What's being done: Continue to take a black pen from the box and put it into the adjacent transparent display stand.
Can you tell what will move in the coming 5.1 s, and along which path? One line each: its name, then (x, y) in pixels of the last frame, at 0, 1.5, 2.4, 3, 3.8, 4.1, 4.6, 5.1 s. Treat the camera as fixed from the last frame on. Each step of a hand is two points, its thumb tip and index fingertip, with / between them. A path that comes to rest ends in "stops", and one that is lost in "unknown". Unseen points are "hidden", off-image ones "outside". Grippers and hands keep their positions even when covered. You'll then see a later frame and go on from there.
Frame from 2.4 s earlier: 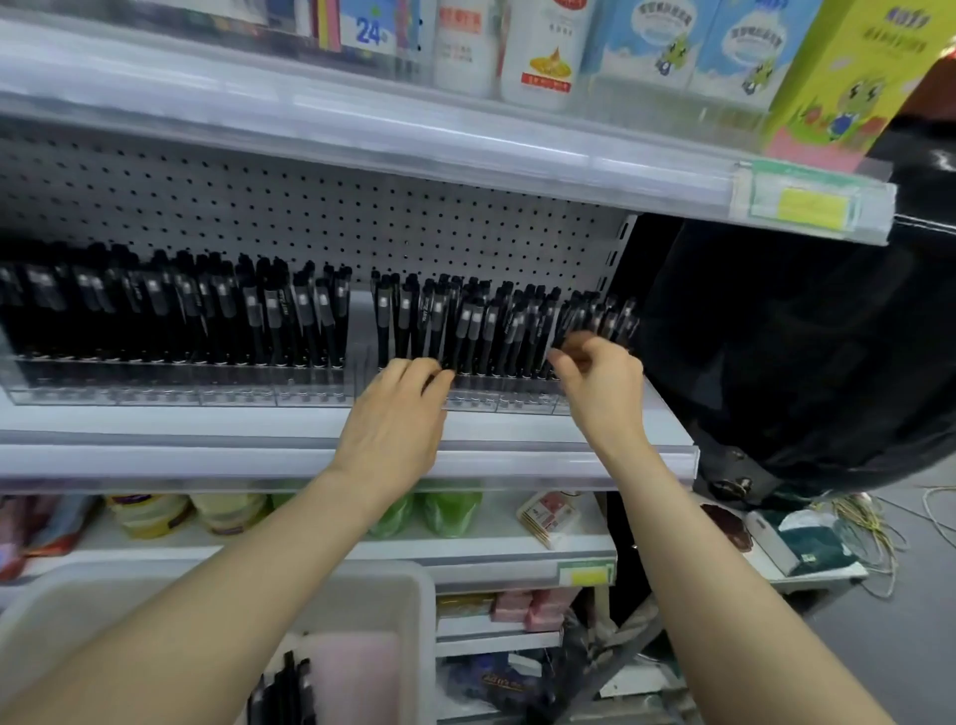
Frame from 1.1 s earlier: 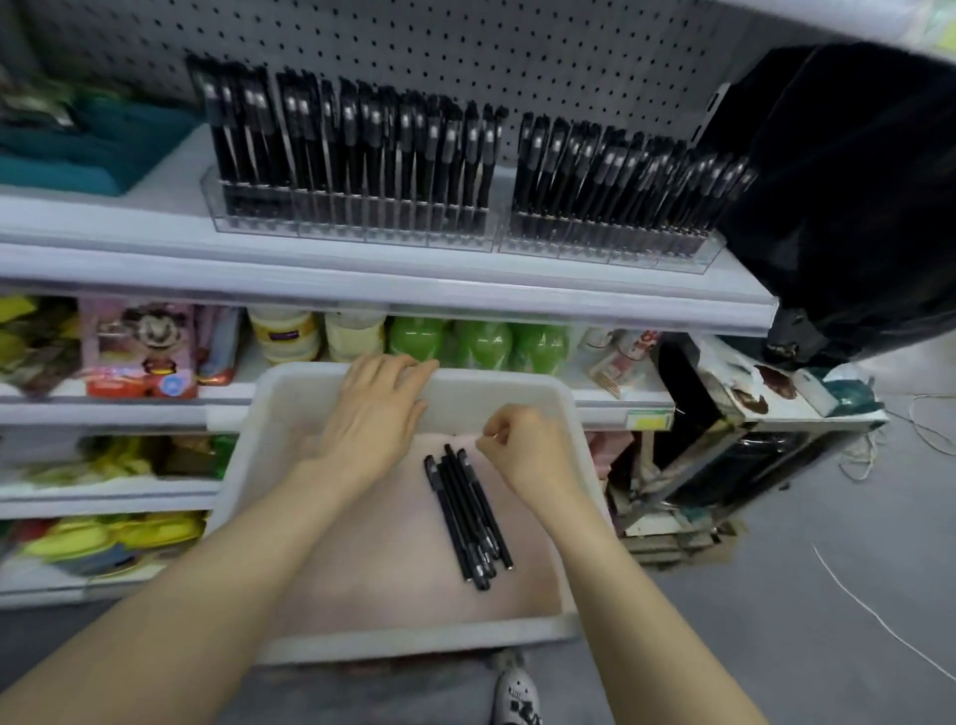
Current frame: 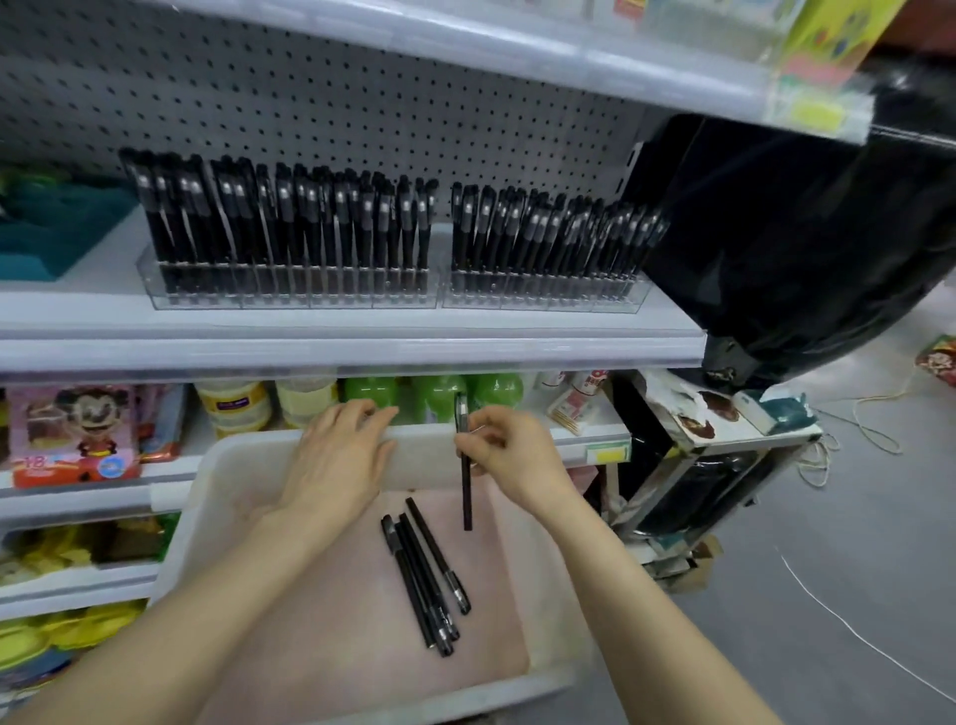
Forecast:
black pen: (465, 460) (618, 240) hidden hidden hidden hidden hidden hidden
black pen: (438, 556) hidden (430, 557) (418, 477) (617, 296) (674, 217) (629, 235) hidden
left hand: (386, 438)/(387, 410) (524, 314)/(535, 275) (359, 464)/(355, 427) (412, 480)/(415, 470) (549, 327)/(550, 298) (512, 312)/(524, 274) (512, 310)/(526, 273) (466, 334)/(480, 313)
right hand: (457, 438)/(466, 438) (612, 250)/(607, 253) (432, 535)/(437, 531) (425, 484)/(428, 483) (614, 293)/(617, 296) (668, 209)/(671, 217) (621, 243)/(624, 246) (581, 300)/(582, 293)

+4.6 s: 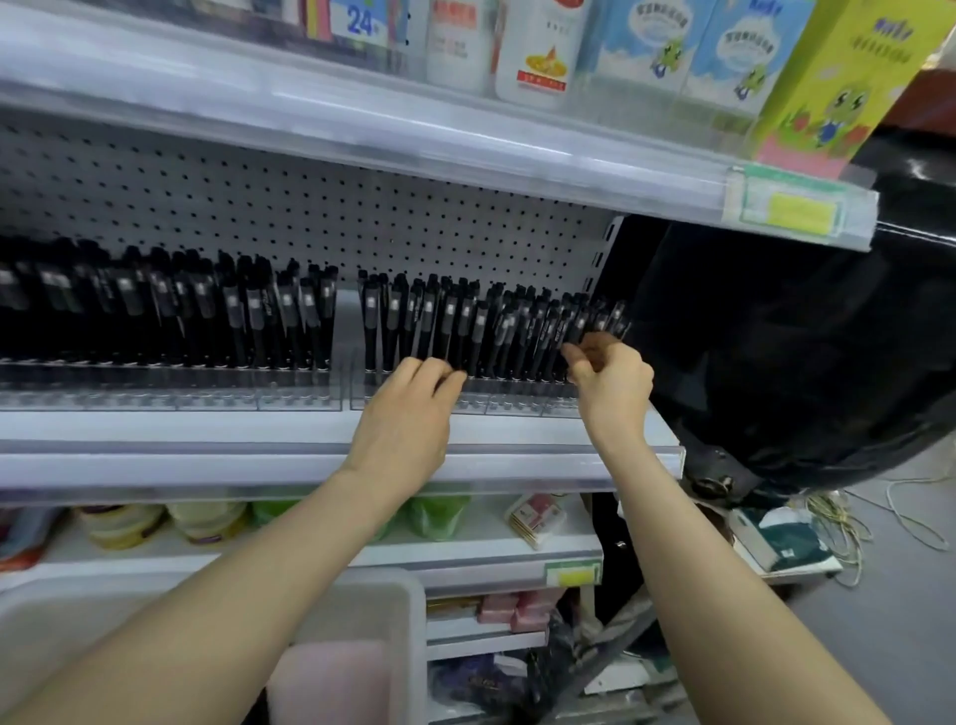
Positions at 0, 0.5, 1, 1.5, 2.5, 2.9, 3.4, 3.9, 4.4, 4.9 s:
black pen: hidden hidden outside outside (472, 467) (638, 350) (592, 345) hidden hidden hidden
left hand: (432, 418)/(454, 373) (355, 457)/(379, 430) (195, 639)/(226, 567) (200, 636)/(229, 567) (420, 496)/(416, 498) (456, 403)/(460, 361) (432, 414)/(452, 375) (395, 442)/(414, 407) (192, 616)/(217, 561) (192, 632)/(235, 562)
right hand: (571, 342)/(578, 343) (508, 419)/(512, 408) (275, 690)/(285, 695) outside (475, 465)/(489, 461) (637, 345)/(639, 355) (586, 355)/(588, 355) (554, 398)/(559, 388) (304, 671)/(303, 672) outside

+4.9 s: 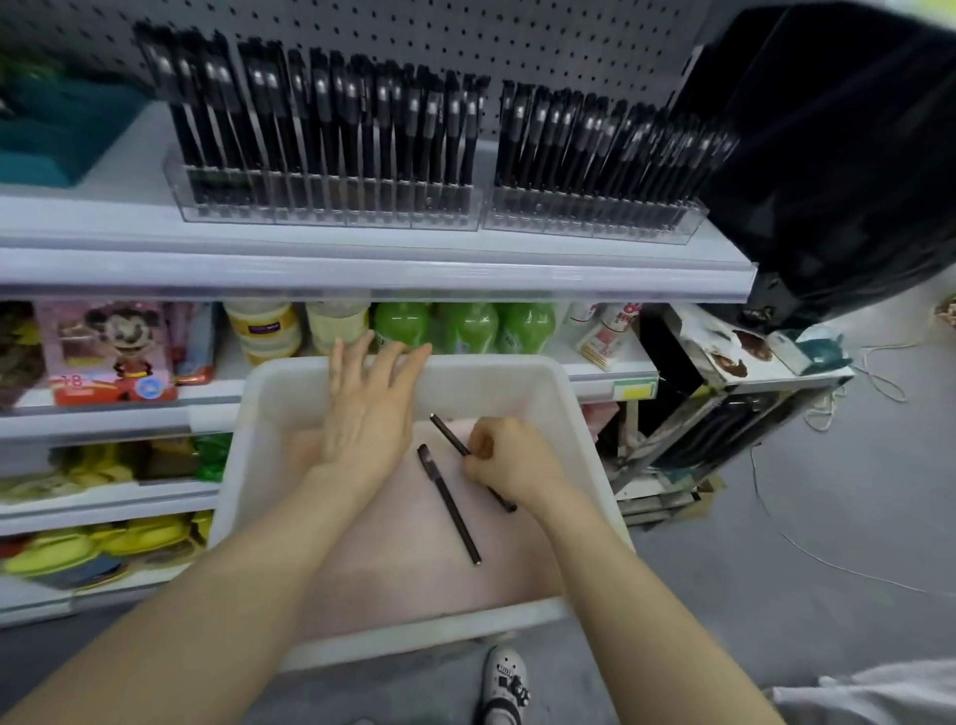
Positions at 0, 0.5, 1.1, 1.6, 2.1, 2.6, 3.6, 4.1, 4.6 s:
black pen: (472, 462) (500, 381) (728, 207) (722, 161) (708, 166) hidden hidden hidden hidden
black pen: (450, 504) (450, 504) (450, 504) (450, 504) (450, 504) (450, 504) (494, 398) (703, 244) (755, 145)
left hand: (392, 399)/(417, 348) (460, 386)/(457, 377) (586, 237)/(592, 200) (567, 235)/(581, 200) (573, 231)/(588, 197) (447, 324)/(458, 301) (408, 378)/(407, 359) (592, 249)/(593, 218) (591, 236)/(596, 197)
right hand: (474, 464)/(473, 458) (501, 382)/(507, 366) (734, 208)/(723, 213) (726, 157)/(722, 162) (707, 190)/(710, 183) (525, 325)/(527, 311) (493, 400)/(497, 398) (704, 241)/(703, 247) (755, 143)/(751, 146)

